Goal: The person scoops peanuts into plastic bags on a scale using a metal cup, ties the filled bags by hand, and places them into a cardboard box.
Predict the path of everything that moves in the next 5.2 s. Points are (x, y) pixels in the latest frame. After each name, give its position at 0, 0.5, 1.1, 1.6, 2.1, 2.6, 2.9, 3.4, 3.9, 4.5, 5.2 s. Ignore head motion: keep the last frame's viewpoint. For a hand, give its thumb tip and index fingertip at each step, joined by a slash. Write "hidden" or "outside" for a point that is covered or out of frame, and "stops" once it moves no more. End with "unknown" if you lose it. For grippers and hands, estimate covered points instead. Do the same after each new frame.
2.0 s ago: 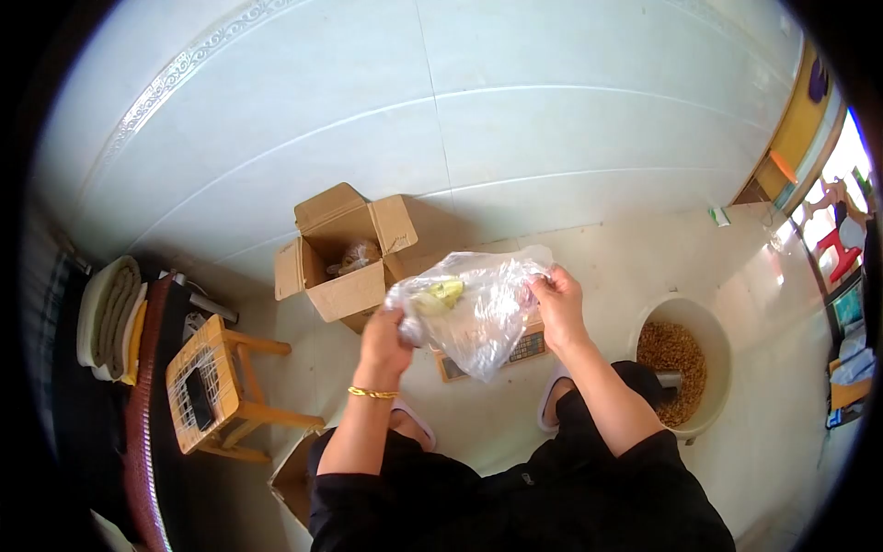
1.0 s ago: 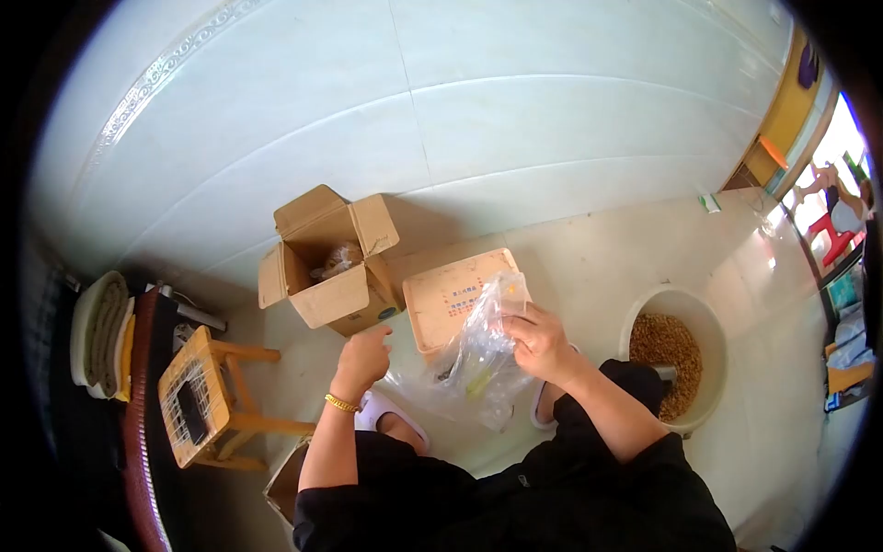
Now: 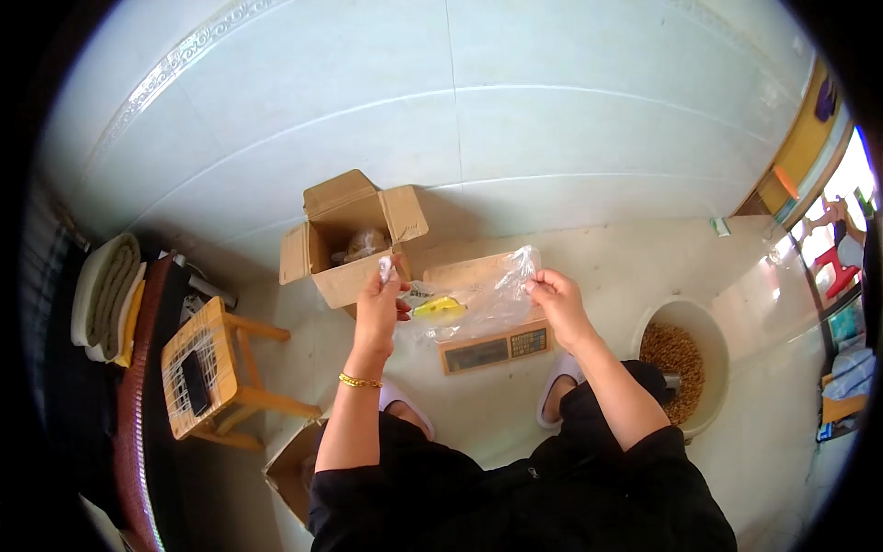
clear plastic bag with yellow print: (466, 299) (493, 283) (531, 309) (519, 314) (512, 321) (520, 315) (519, 311) (502, 295) (489, 291) stops
metal cup with handle: (672, 381) (668, 380) (664, 378) (665, 379) (657, 368) (662, 368) (685, 352) (542, 263) (504, 287) (506, 279) (504, 269)
left hand: (397, 277)/(402, 263) (417, 261)/(422, 242) (492, 284)/(502, 267) (481, 291)/(491, 273) (484, 288)/(492, 271) (487, 280)/(491, 268) (484, 273)/(489, 262) (481, 261)/(487, 250) (469, 287)/(463, 273) (477, 288)/(472, 284) (468, 292)/(457, 280)
right hand: (531, 282)/(530, 286) (570, 281)/(559, 245) (682, 364)/(683, 365) (651, 387)/(656, 392) (647, 382)/(652, 387) (673, 379)/(670, 390) (701, 364)/(696, 376) (571, 263)/(572, 274) (511, 288)/(517, 294) (503, 297)/(507, 297) (511, 300)/(512, 297)

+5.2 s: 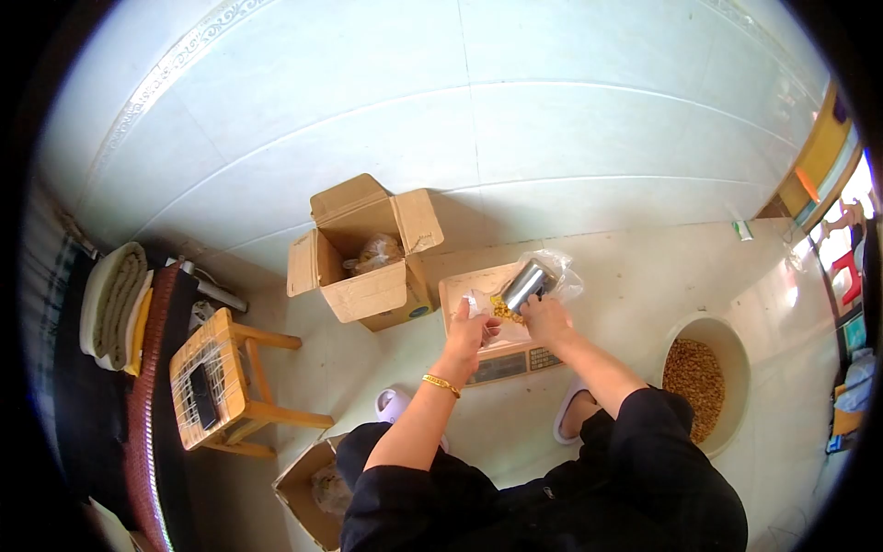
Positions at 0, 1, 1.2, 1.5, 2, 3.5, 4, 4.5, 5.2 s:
metal cup with handle: (526, 284) (714, 351) (718, 372) (710, 381) (697, 396) (546, 269) (541, 277) (536, 281) (540, 289)
left hand: (486, 312)/(474, 297) (491, 317)/(471, 301) (492, 318)/(471, 300) (491, 314)/(470, 299) (491, 318)/(471, 301) (487, 316)/(474, 300) (485, 316)/(478, 305) (537, 372)/(540, 347) (484, 353)/(483, 352)
right hand: (532, 316)/(533, 313) (735, 352)/(730, 362) (718, 371)/(724, 377) (660, 394)/(668, 396) (712, 406)/(708, 411) (542, 294)/(548, 289) (542, 301)/(548, 296) (535, 308)/(543, 302) (541, 315)/(548, 310)

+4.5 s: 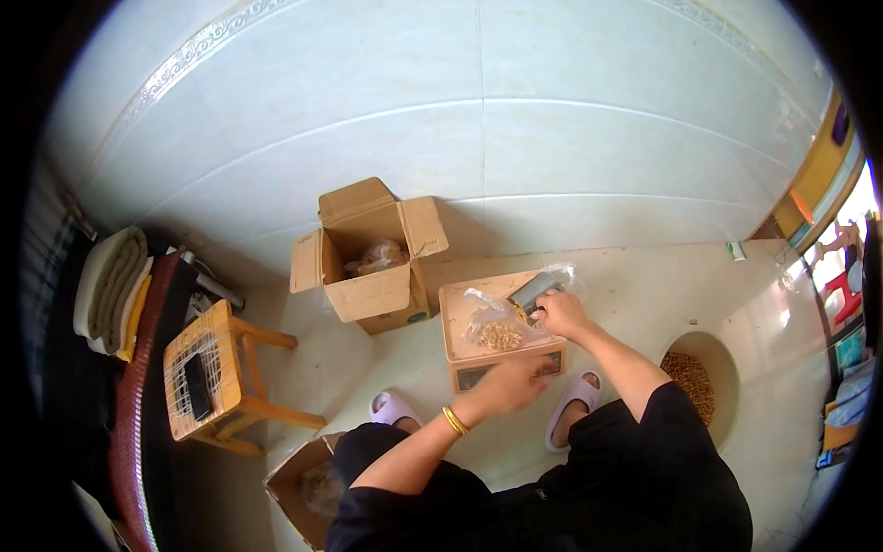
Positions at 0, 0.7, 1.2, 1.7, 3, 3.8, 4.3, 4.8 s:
clear plastic bag with yellow print: (502, 323) (510, 321) (512, 320) (512, 321) (510, 322) (516, 325) (530, 313) (526, 311)
metal cup with handle: (535, 290) (539, 298) (541, 294) (540, 295) (541, 293) (542, 297) (671, 313) (682, 408)
left hand: (536, 374)/(539, 351) (483, 356)/(482, 355) (486, 360)/(484, 354) (487, 363)/(488, 347) (503, 383)/(503, 370) (499, 348)/(498, 328) (508, 304)/(505, 296) (511, 329)/(506, 322)
right hand: (534, 315)/(541, 310) (539, 323)/(545, 318) (542, 319)/(547, 314) (541, 320)/(547, 314) (540, 315)/(548, 309) (542, 311)/(552, 307) (711, 314)/(703, 323) (695, 412)/(693, 411)

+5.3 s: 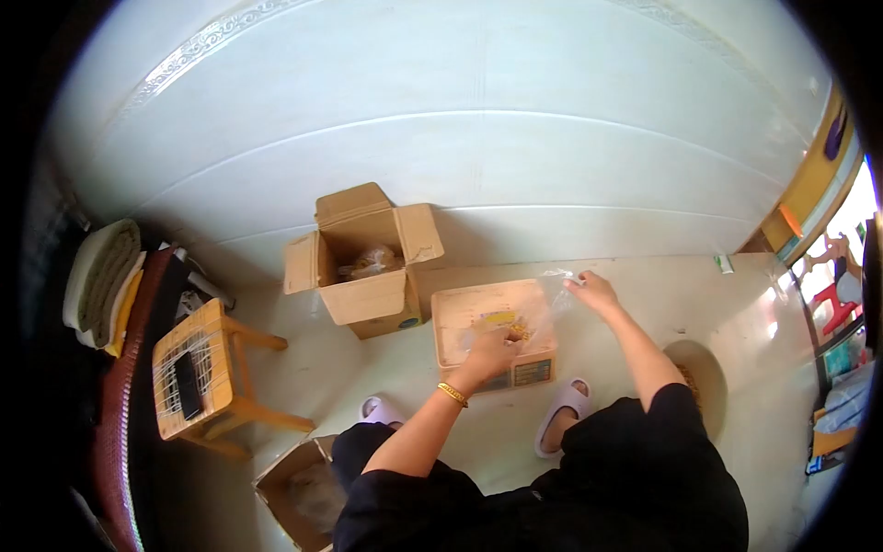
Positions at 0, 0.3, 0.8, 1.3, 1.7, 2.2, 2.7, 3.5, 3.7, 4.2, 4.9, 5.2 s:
clear plastic bag with yellow print: (516, 322) (518, 322) (511, 329) (506, 327) (520, 328) (495, 334) (505, 334) (497, 343) (502, 340) stops
metal cup with handle: (664, 407) (660, 401) (652, 392) stops
left hand: (519, 344)/(515, 340) (509, 333)/(509, 328) (500, 275)/(512, 266) (498, 285)/(505, 279) (511, 315)/(513, 307) (494, 301)/(499, 307) (454, 312)/(459, 315) (506, 298)/(508, 303) (507, 300)/(510, 294) (504, 322)/(500, 327) (503, 330)/(501, 326) (503, 332)/(503, 328)
right hand: (571, 286)/(580, 285) (550, 283)/(550, 287) (502, 296)/(500, 293) (506, 279)/(504, 295) (518, 291)/(517, 294) (507, 306)/(503, 299) (560, 323)/(560, 323) (505, 341)/(508, 331) (505, 325)/(510, 325) (510, 317)/(511, 315) (513, 332)/(509, 333) (514, 330)/(511, 325)

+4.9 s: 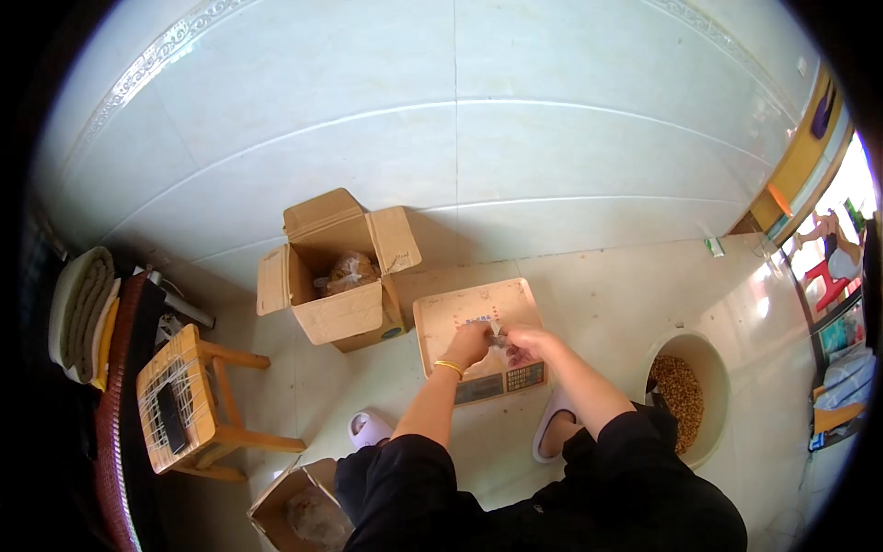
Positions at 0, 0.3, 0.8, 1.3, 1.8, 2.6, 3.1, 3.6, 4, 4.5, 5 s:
clear plastic bag with yellow print: (494, 351) (495, 349) (490, 344) (500, 345) (468, 312) (346, 270) (346, 278) stops
left hand: (491, 339)/(489, 334) (491, 340)/(490, 335) (464, 338)/(466, 326) (488, 357)/(490, 332) (445, 288)/(452, 282) (313, 255)/(307, 241) (261, 458)/(259, 455) (343, 531)/(336, 526) (337, 516)/(332, 514) (326, 513)/(323, 510) (224, 527)/(233, 522)
right hand: (502, 340)/(497, 341) (503, 337)/(499, 332) (514, 336)/(507, 321) (521, 320)/(514, 310) (547, 345)/(536, 338) (544, 341)/(537, 337) (545, 360)/(536, 352) (517, 377)/(507, 366) (533, 386)/(529, 376) (530, 390)/(526, 381) (526, 391)/(523, 382)

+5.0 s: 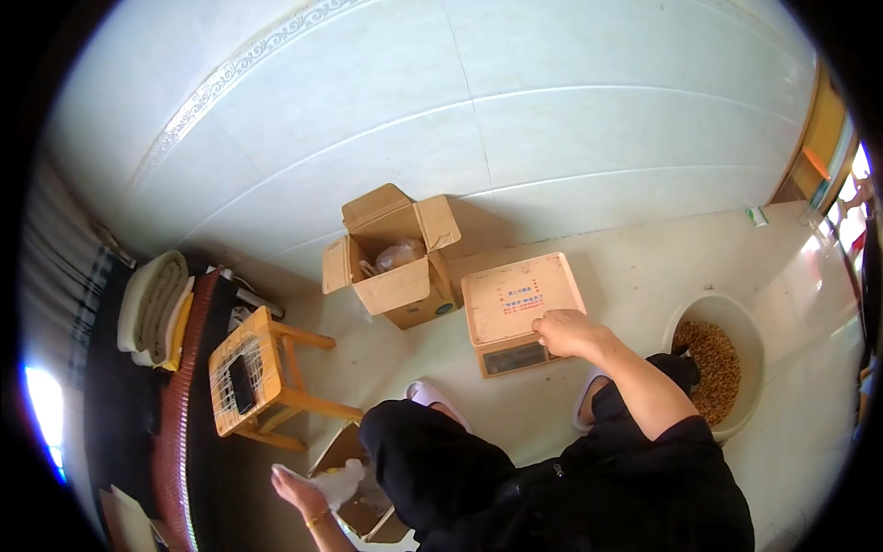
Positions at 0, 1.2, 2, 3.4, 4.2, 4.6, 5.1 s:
clear plastic bag with yellow print: (331, 484) (498, 285) (498, 292) (508, 337) (525, 319) (527, 323) (512, 329)
left hand: (275, 467)/(284, 465) (453, 276)/(460, 280) (414, 279)/(420, 277) (456, 310)/(468, 290) (478, 317)/(489, 311) (484, 300)/(493, 286) (480, 294)/(488, 285)
right hand: (545, 341)/(545, 334) (540, 286)/(533, 302) (581, 286)/(577, 273) (558, 344)/(551, 331) (561, 324)/(554, 297) (626, 261)/(616, 245) (682, 385)/(688, 389)

